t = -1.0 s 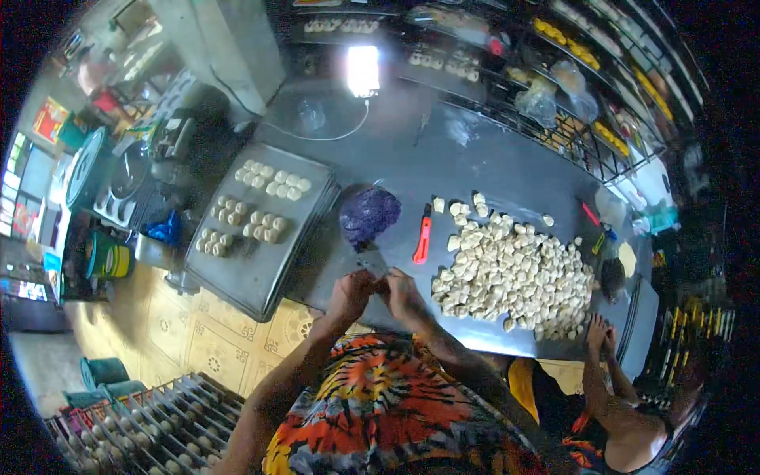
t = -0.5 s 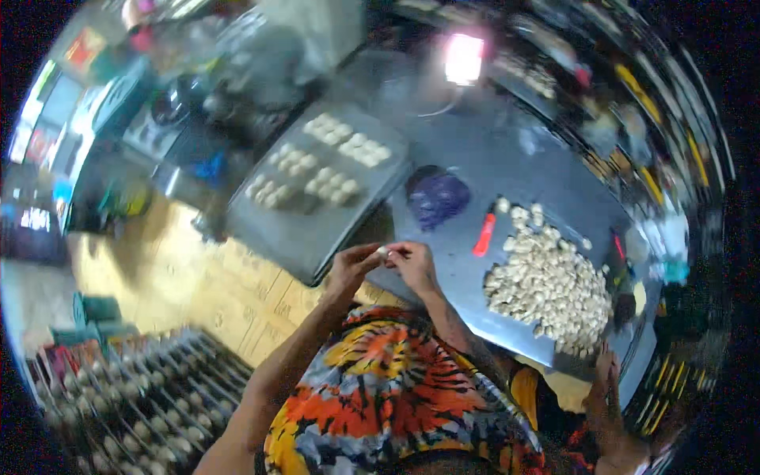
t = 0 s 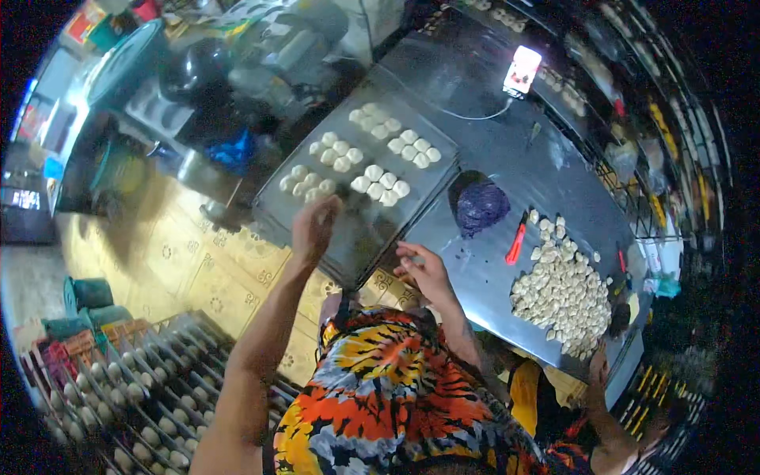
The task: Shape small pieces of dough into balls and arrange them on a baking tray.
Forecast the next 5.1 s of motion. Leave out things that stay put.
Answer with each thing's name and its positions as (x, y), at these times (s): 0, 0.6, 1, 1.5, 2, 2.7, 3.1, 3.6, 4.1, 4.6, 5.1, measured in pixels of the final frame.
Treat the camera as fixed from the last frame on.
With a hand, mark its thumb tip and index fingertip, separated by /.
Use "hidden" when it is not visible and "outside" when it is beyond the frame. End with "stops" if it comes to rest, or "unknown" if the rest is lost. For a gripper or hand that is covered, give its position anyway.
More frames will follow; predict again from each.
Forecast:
small white dough ball: (388, 233) (337, 201) (347, 206) stops
small white dough ball: hidden hidden (521, 296) (497, 284) (412, 240) (430, 247) (432, 241) (461, 262) (467, 253) (477, 262) (470, 265)
left hand: (339, 215)/(340, 205) (337, 216)/(341, 197) (411, 271)/(419, 259) (461, 265)/(466, 260) (412, 250)/(408, 245) (433, 256)/(429, 256) (435, 248)/(435, 247) (463, 264)/(459, 262) (460, 251)/(461, 249) (472, 257)/(475, 252) (460, 280)/(463, 264)
right hand: (403, 264)/(401, 250) (521, 299)/(526, 288) (510, 309)/(514, 298) (493, 290)/(502, 278) (487, 226)/(490, 218) (484, 232)/(483, 234) (481, 234)/(482, 232) (471, 256)/(471, 247) (468, 260)/(471, 248) (479, 267)/(483, 258) (469, 278)/(468, 269)

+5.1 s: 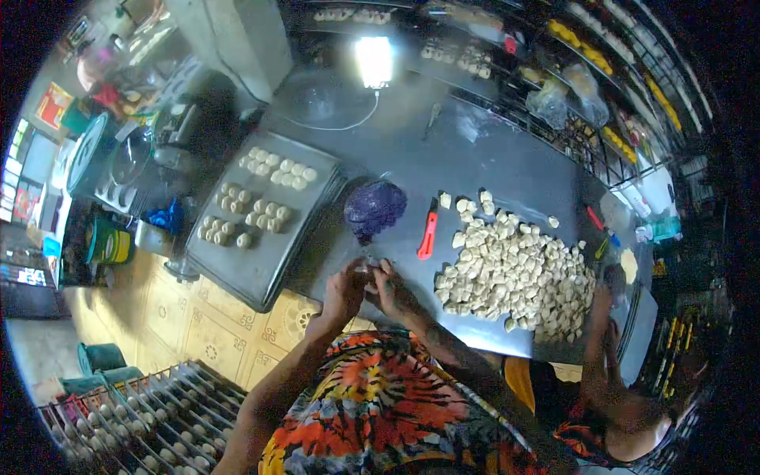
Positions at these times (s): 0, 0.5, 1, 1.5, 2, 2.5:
small white dough ball: (369, 270) (300, 274) (267, 263) (237, 253) stops
small white dough piece: hidden hidden hidden (450, 273) (326, 255) (319, 264)
left hand: (366, 287)/(368, 269) (287, 275)/(290, 266) (248, 270)/(246, 249) (290, 269)/(290, 256) (327, 264)/(333, 259) (320, 270)/(321, 270)
right hand: (371, 283)/(367, 274) (308, 278)/(303, 260) (365, 288)/(361, 273) (440, 278)/(442, 269) (390, 235)/(395, 229) (396, 236)/(399, 228)

